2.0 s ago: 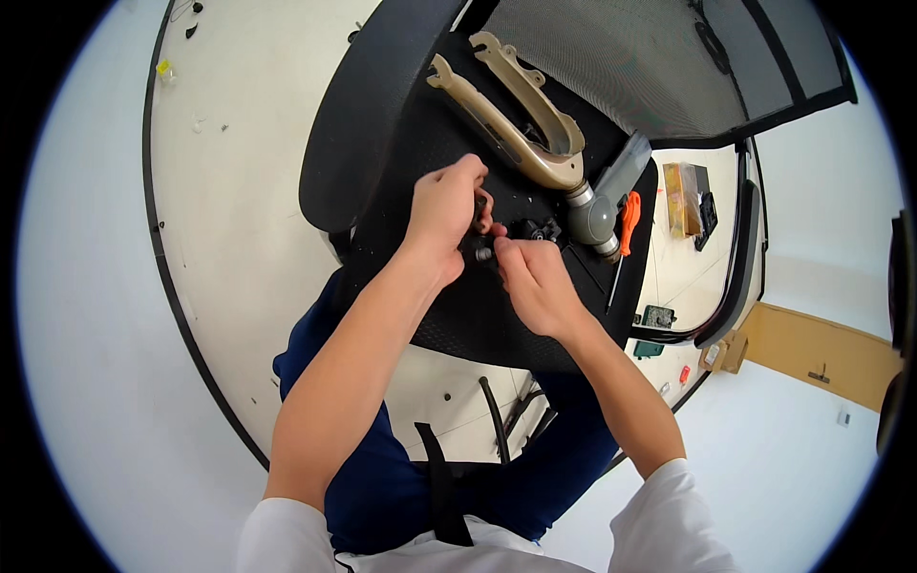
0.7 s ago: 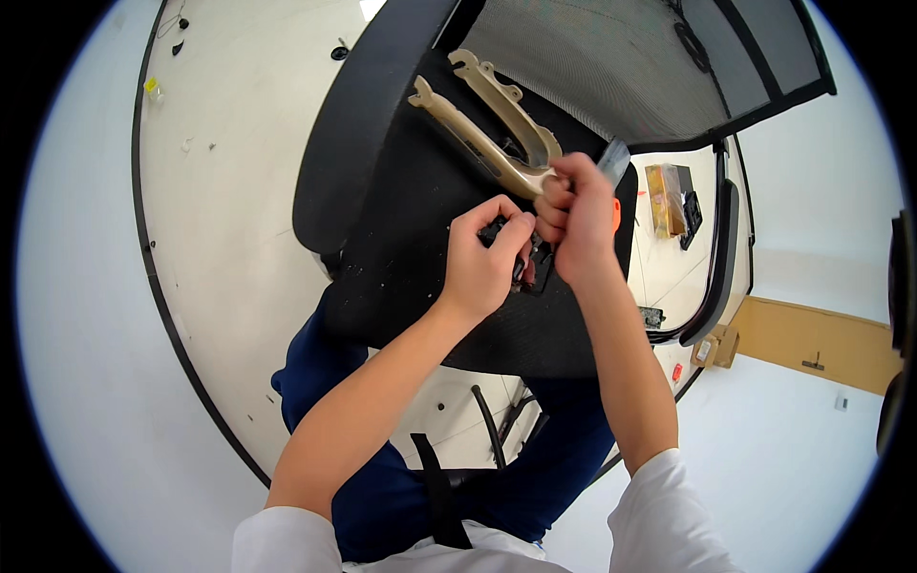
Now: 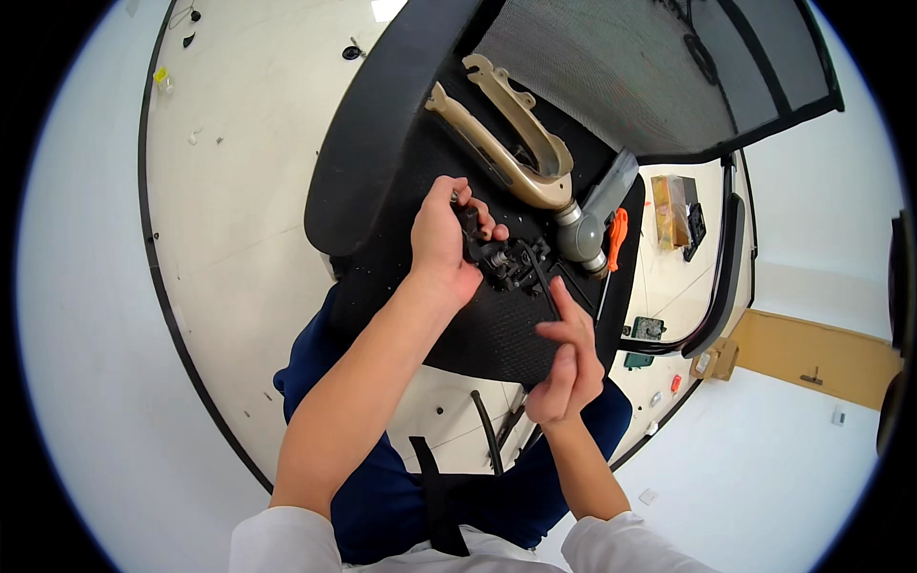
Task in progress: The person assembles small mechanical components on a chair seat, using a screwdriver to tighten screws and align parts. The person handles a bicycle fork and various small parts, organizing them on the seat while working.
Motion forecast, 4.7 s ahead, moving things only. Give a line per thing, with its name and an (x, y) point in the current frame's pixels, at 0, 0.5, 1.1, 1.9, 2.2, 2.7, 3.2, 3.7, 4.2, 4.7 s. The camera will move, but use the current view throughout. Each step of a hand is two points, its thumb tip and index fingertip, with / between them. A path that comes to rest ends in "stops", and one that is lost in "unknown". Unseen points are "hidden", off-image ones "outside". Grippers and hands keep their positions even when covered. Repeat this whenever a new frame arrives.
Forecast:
black brake caliper: (471, 235) (535, 283) (472, 234) (467, 234) (469, 232) (501, 266) (482, 261) (521, 291) (467, 245) (463, 237)
large black hex key: (543, 285) (566, 285) (542, 278) (545, 252) (527, 264) (551, 279) (508, 339) (548, 298) (532, 288) (526, 319)
left hand: (465, 180)/(460, 205) (538, 233)/(538, 256) (470, 181)/(464, 208) (472, 176)/(465, 205) (455, 183)/(456, 204) (509, 210)/(499, 239) (486, 207)/(482, 232) (533, 232)/(531, 262) (484, 185)/(471, 215) (478, 178)/(468, 208)
right hand: (565, 338)/(545, 331) (551, 207)/(536, 203) (567, 338)/(551, 291) (583, 233)/(555, 206) (531, 302)/(532, 249) (551, 194)/(525, 206) (485, 356)/(518, 368) (535, 206)/(527, 215) (562, 279)/(536, 294) (510, 380)/(529, 386)

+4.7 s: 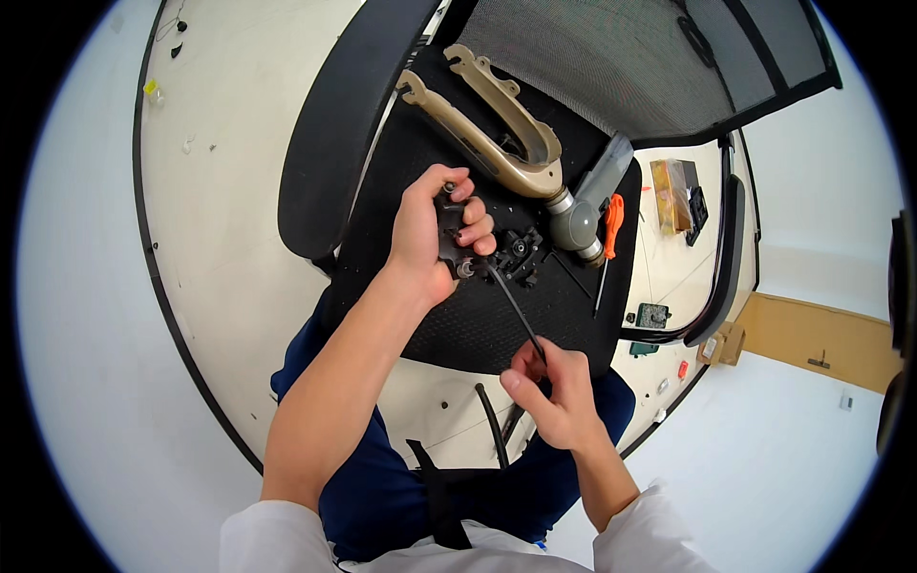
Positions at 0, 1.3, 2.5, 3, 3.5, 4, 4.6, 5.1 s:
black brake caliper: (450, 232) (507, 330) (481, 268) (478, 238) (473, 270) (484, 267) (481, 256) (479, 248)
large black hex key: (519, 314) (477, 395) (491, 375) (524, 289) (516, 296) (546, 294) (539, 302) (533, 309)
left hand: (463, 171)/(453, 202) (549, 287)/(527, 301) (507, 208)/(491, 235) (502, 193)/(481, 221) (501, 218)/(477, 233) (493, 187)/(490, 240) (519, 242)/(532, 270) (473, 178)/(476, 216)
right hand: (503, 377)/(524, 383) (464, 466)/(509, 429) (463, 427)/(470, 383) (499, 304)/(511, 319) (501, 301)/(531, 308) (560, 251)/(568, 252) (483, 247)/(471, 231) (514, 390)/(527, 314)

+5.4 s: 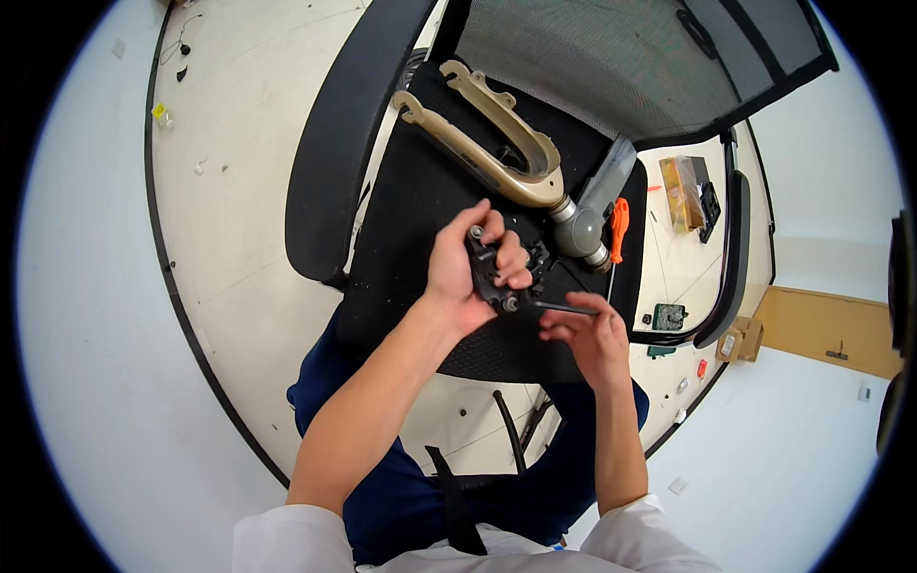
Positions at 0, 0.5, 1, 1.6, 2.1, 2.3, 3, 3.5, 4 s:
black brake caliper: (484, 269) (478, 265) (472, 261) (500, 292) (501, 288) (521, 330) (488, 282) (510, 299) (501, 277)
large black hex key: (563, 307) (551, 322) (538, 340) (554, 300) (497, 372) (543, 342) (542, 337) (549, 356) (523, 320)
left hand: (487, 204)/(485, 243) (514, 230)/(529, 250) (472, 200)/(471, 234) (511, 222)/(502, 264) (506, 226)/(501, 260) (542, 257)/(541, 286) (502, 235)/(483, 255) (534, 251)/(511, 273) (513, 242)/(502, 266)
right hand: (602, 316)/(565, 294) (505, 287)/(499, 250) (538, 414)/(541, 392) (567, 223)/(570, 231) (474, 410)/(510, 408) (520, 276)/(536, 253) (553, 360)/(559, 385) (561, 367)/(563, 362) (521, 320)/(521, 328)

